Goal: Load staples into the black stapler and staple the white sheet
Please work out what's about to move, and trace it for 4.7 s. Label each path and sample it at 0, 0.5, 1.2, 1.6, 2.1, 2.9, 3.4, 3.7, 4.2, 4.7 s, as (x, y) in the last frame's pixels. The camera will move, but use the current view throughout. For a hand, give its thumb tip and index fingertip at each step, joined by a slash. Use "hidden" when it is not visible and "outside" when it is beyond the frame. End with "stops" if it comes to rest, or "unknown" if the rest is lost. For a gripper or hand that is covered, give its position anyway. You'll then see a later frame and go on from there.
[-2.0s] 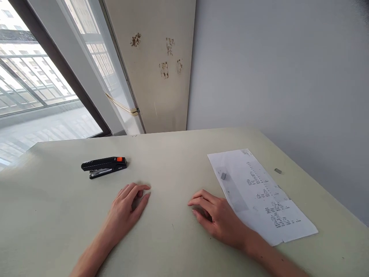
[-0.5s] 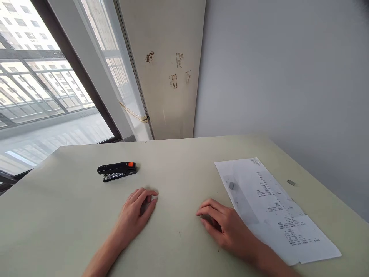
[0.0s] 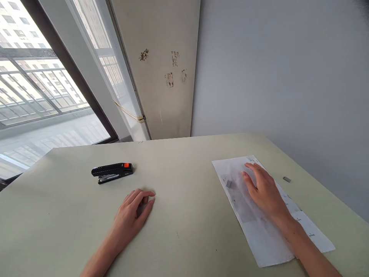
white printed sheet: (265, 205) (222, 216) (169, 230) (112, 238) (113, 239) (119, 241) (117, 237) stops
strip of metal staples: (229, 184) (202, 196) hidden hidden hidden (79, 238) stops
left hand: (152, 201)/(154, 198) (158, 208)/(159, 201) (147, 245)/(144, 203) (82, 245)/(84, 222) (79, 239)/(79, 223) (85, 235)/(68, 239) (78, 202)/(74, 203) (88, 188)/(87, 190) (93, 192)/(92, 192) (94, 191)/(93, 192)
right hand: (244, 174)/(243, 166) (230, 182)/(215, 178) (215, 196)/(209, 208) (210, 202)/(206, 213) (209, 202)/(206, 213) (209, 204)/(206, 215) stops

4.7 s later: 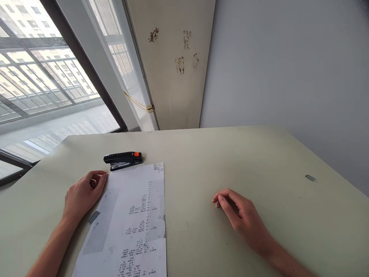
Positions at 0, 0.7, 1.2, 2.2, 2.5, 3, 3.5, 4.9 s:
black stapler: (123, 160) (123, 160) (123, 160) (123, 160) (123, 160) (125, 159) (210, 201) (223, 206)
left hand: (105, 176)/(104, 177) (105, 176)/(104, 177) (105, 177)/(103, 178) (101, 187)/(100, 188) (96, 181)/(92, 178) (123, 161)/(121, 155) (200, 204)/(200, 192) (205, 217)/(207, 207)
right hand: (220, 197)/(216, 208) (219, 196)/(216, 208) (219, 197)/(216, 209) (217, 199)/(215, 209) (216, 201)/(214, 211) (216, 201)/(213, 211) (241, 178)/(233, 185) (233, 181)/(224, 185)

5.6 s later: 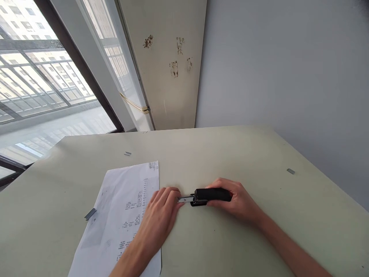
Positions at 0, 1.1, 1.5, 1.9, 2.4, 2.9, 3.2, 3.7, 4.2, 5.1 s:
strip of metal staples: (91, 215) (89, 210) (143, 191) (174, 184) (174, 187) (183, 194) (186, 197) stops
left hand: (182, 202)/(183, 202) (87, 216)/(86, 214) (140, 193)/(144, 198) (177, 184)/(178, 191) (172, 194)/(177, 191) (178, 198)/(184, 192) (181, 202)/(188, 197) (180, 201)/(186, 197) stops

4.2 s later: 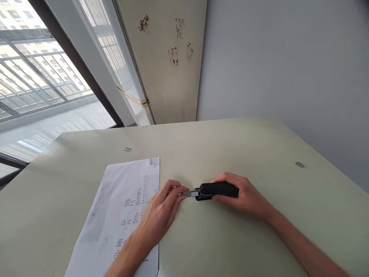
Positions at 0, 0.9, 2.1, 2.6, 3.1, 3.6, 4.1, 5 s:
strip of metal staples: (187, 193) (187, 193) (187, 193) (188, 193) (187, 193) (188, 194) (188, 194) (195, 202)
left hand: (181, 195)/(188, 192) (182, 196)/(188, 192) (180, 196)/(187, 192) (182, 197)/(189, 194) (179, 196)/(187, 192) (182, 197)/(189, 193) (182, 197)/(189, 195) (191, 204)/(191, 204)
right hand: (213, 197)/(212, 189) (213, 196)/(212, 189) (213, 196)/(212, 189) (214, 195)/(213, 189) (214, 196)/(213, 189) (214, 195)/(213, 189) (214, 196)/(213, 189) (214, 205)/(213, 195)

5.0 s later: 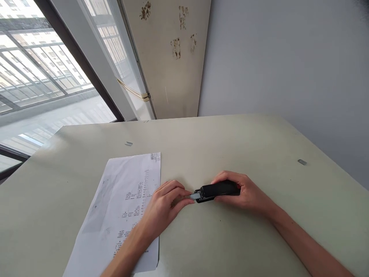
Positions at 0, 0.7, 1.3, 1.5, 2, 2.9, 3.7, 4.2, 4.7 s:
black stapler: (219, 190) (216, 201) (214, 205) (214, 206) (214, 204) (211, 195) (214, 195) (220, 187) (223, 187)
white printed sheet: (123, 209) (123, 209) (123, 209) (123, 209) (123, 209) (141, 234) (160, 270) (167, 256) (169, 244)
left hand: (191, 199)/(191, 198) (196, 211)/(193, 204) (196, 210)/(192, 213) (196, 210)/(192, 211) (196, 211)/(192, 210) (156, 175)/(147, 170) (170, 194)/(167, 184) (178, 189)/(177, 184) (182, 186)/(183, 185)
right hand: (214, 199)/(213, 190) (213, 210)/(212, 202) (209, 216)/(209, 207) (209, 216)/(209, 207) (208, 214)/(208, 205) (207, 203)/(207, 193) (208, 204)/(207, 193) (213, 193)/(214, 183) (216, 193)/(215, 184)

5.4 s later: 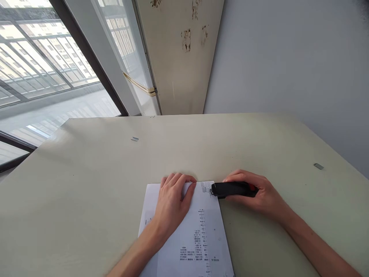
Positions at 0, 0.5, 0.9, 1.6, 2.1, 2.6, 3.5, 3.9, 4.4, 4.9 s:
black stapler: (234, 189) (235, 192) (235, 191) (236, 191) (236, 191) (231, 188) (237, 191) (236, 191) (233, 194) (229, 196)
white printed sheet: (184, 239) (188, 241) (187, 241) (186, 242) (187, 243) (189, 245) (189, 243) (190, 248) stops
left hand: (193, 183)/(195, 187) (195, 184)/(199, 186) (200, 187)/(198, 186) (198, 188)/(196, 187) (197, 187)/(196, 187) (197, 189)/(200, 187) (193, 186)/(196, 184) stops
right hand: (226, 196)/(224, 187) (227, 200)/(225, 190) (227, 200)/(225, 191) (228, 201)/(226, 192) (228, 200)/(226, 191) (223, 196)/(222, 186) (230, 201)/(227, 191) (232, 201)/(226, 185) (204, 168)/(201, 158) (198, 171)/(199, 162)

